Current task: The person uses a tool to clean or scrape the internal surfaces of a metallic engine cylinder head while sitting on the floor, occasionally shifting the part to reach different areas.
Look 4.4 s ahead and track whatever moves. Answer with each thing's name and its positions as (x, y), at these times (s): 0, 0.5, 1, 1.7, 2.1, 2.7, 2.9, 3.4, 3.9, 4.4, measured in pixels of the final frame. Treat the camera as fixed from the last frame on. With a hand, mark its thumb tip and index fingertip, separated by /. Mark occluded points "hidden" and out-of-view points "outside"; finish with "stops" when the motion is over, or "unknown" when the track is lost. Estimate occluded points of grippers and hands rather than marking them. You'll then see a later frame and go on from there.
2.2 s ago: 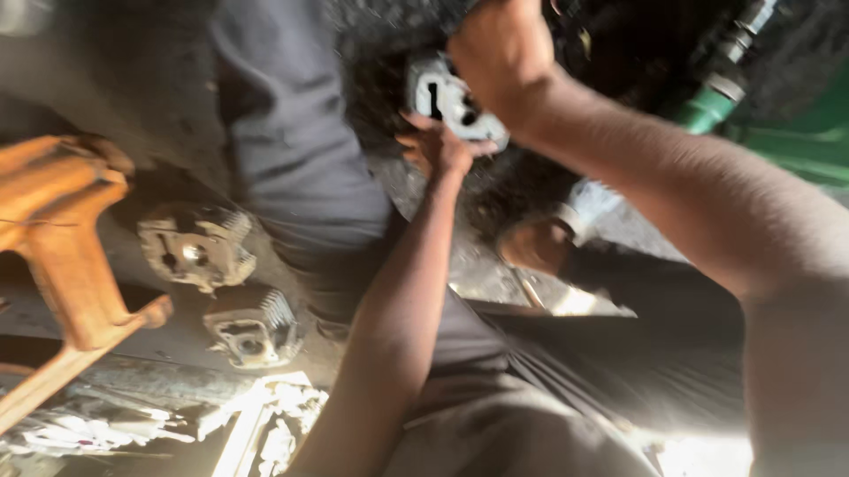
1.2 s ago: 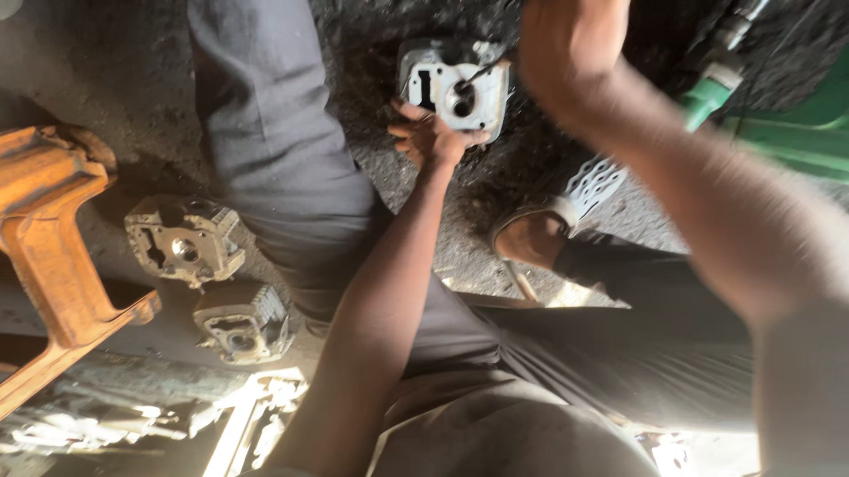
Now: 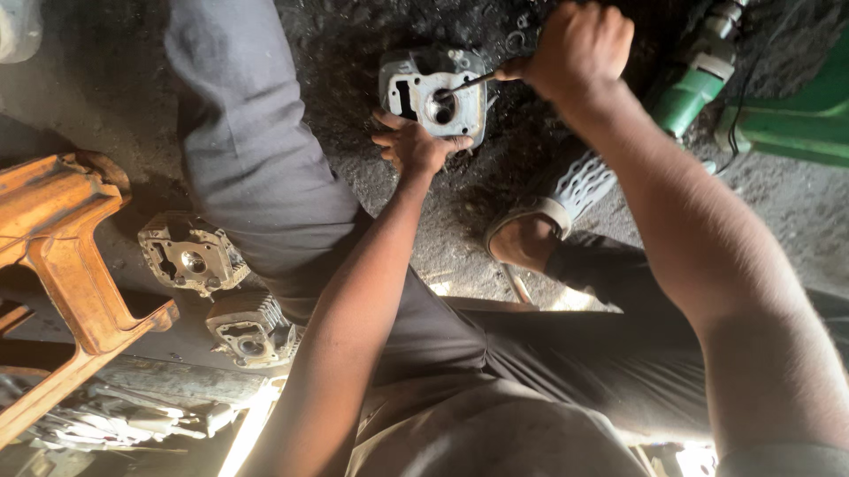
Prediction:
silver finned cylinder head: (432, 98) (437, 92) (436, 90) (436, 101) (432, 82) (434, 80) (436, 77) (435, 78) (429, 84) (432, 73)
thin scraping tool with yellow shank: (494, 76) (511, 101) (501, 122) (469, 148) (448, 135) (440, 136) (436, 130) (432, 137) (421, 143) (440, 128)
left hand: (464, 141)/(374, 107) (472, 140)/(380, 108) (470, 139)/(377, 106) (410, 72)/(385, 57) (388, 88)/(361, 103) (390, 84)/(399, 117) (391, 79)/(398, 119) (391, 76)/(392, 109) (390, 75)/(390, 110) (389, 75)/(388, 98)
right hand: (496, 71)/(562, 39) (517, 104)/(582, 94) (500, 132)/(552, 142) (467, 154)/(472, 196) (458, 178)/(453, 153) (442, 155)/(451, 179) (438, 166)/(441, 143) (430, 150)/(431, 183) (418, 148)/(416, 180) (439, 159)/(445, 142)

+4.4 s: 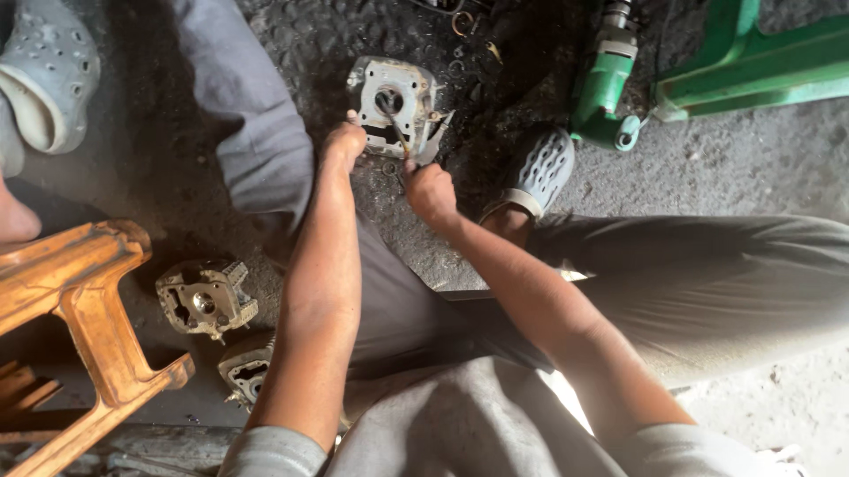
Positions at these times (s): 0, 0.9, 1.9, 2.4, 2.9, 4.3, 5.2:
silver finned cylinder head: (393, 107) (388, 110) (392, 103) (388, 120) (402, 120) (370, 140) (354, 120)
thin scraping tool with yellow shank: (405, 148) (409, 146) (406, 145) (425, 152) (437, 156) (365, 122) (392, 163)
left hand: (353, 111)/(357, 133) (351, 110)/(357, 135) (354, 112)/(356, 136) (376, 119)/(372, 134) (501, 252)/(496, 242) (362, 170)/(349, 169) (314, 96)/(290, 119)
right hand: (409, 175)/(412, 160) (418, 159)/(436, 177) (409, 164)/(422, 174) (428, 168)/(443, 178) (436, 171)/(448, 185) (392, 151)/(403, 145) (385, 186)/(394, 196)

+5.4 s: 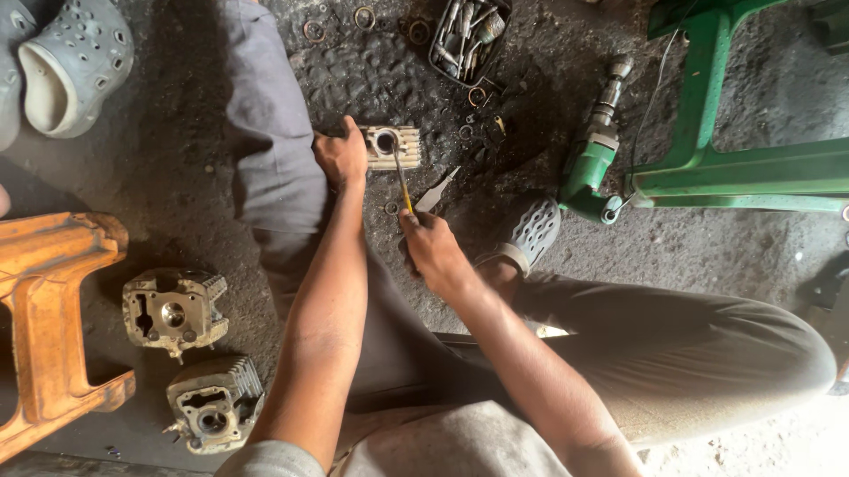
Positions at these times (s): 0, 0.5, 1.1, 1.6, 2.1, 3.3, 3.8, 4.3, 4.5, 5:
thin scraping tool with yellow shank: (406, 196) (400, 197) (398, 193) (400, 193) (402, 187) (406, 176) (407, 178) (405, 188) (407, 172) (405, 163)
left hand: (345, 116)/(315, 128) (346, 118)/(326, 133) (347, 113)/(331, 120) (343, 117)/(342, 128) (343, 113)/(336, 127) (338, 108)/(322, 127) (338, 105)/(328, 122) (341, 107)/(321, 125) (341, 104)/(320, 122) (338, 98)/(321, 115)
right hand: (401, 211)/(398, 232) (397, 219)/(407, 212) (393, 221)/(404, 205) (397, 211)/(406, 192) (399, 205)/(406, 186) (416, 190)/(412, 201) (411, 198)/(411, 200) (413, 196)/(416, 199) (414, 187)/(412, 204) (416, 176)/(420, 188)

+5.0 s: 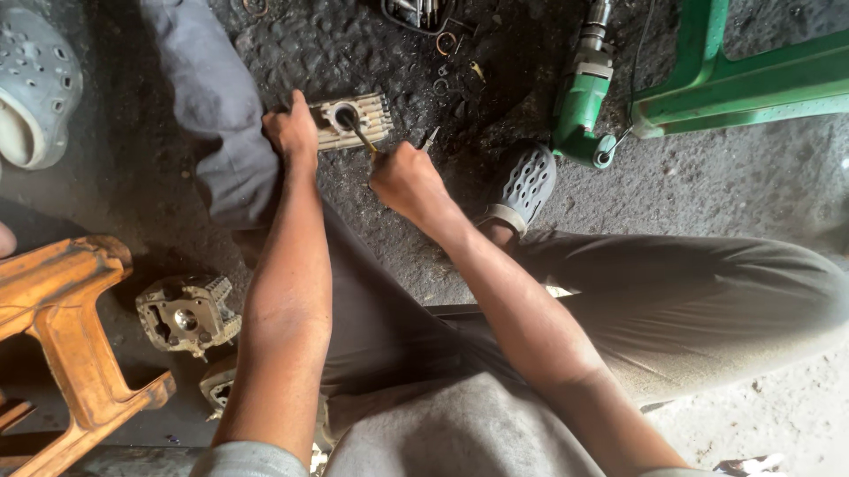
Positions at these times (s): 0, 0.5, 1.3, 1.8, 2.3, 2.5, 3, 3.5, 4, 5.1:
silver finned cylinder head: (342, 122) (340, 120) (342, 118) (337, 115) (369, 133) (388, 137) (395, 146) (390, 136) (394, 141) (372, 144)
thin scraping tool with yellow shank: (369, 147) (367, 147) (374, 151) (372, 153) (417, 143) (425, 145) (443, 149) (467, 138) (449, 148) (427, 138)
left hand: (293, 86)/(283, 107) (293, 87)/(285, 109) (293, 79)/(277, 102) (288, 81)/(282, 105) (345, 97)/(327, 86) (388, 87)/(370, 80) (407, 88)/(389, 92) (394, 76)/(386, 88) (411, 79)/(395, 80) (377, 91)/(361, 78)
right hand: (383, 159)/(391, 171) (379, 163)/(381, 181) (387, 172)/(391, 171) (388, 173)/(391, 181) (445, 145)/(437, 151) (428, 111)/(438, 127) (454, 154)/(459, 139) (482, 147)/(491, 133) (459, 156)/(465, 133) (429, 148)/(441, 128)

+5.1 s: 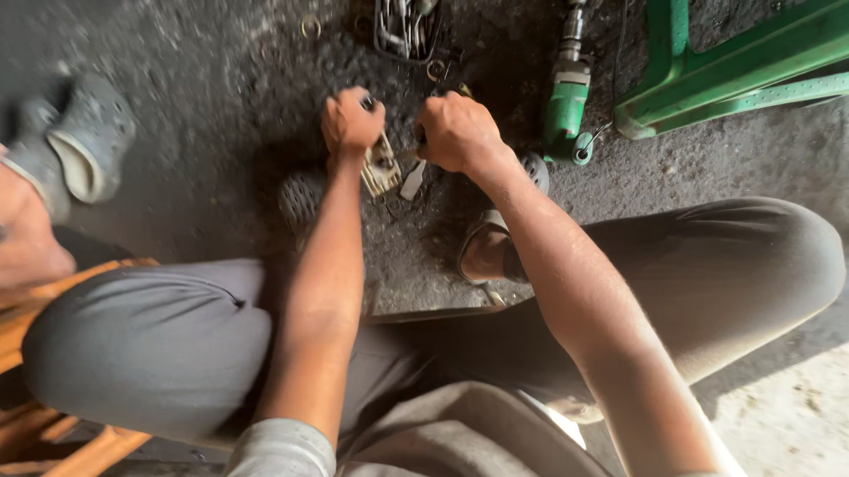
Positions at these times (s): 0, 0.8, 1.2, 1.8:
silver finned cylinder head: (374, 154) (373, 139) stops
thin scraping tool with yellow shank: (417, 143) (411, 126) (388, 131) (419, 143)
left hand: (377, 104)/(363, 94) (353, 84)/(349, 95) stops
right hand: (419, 152)/(429, 133) (421, 129)/(433, 111) (413, 118)/(416, 112) (431, 142)/(450, 138)

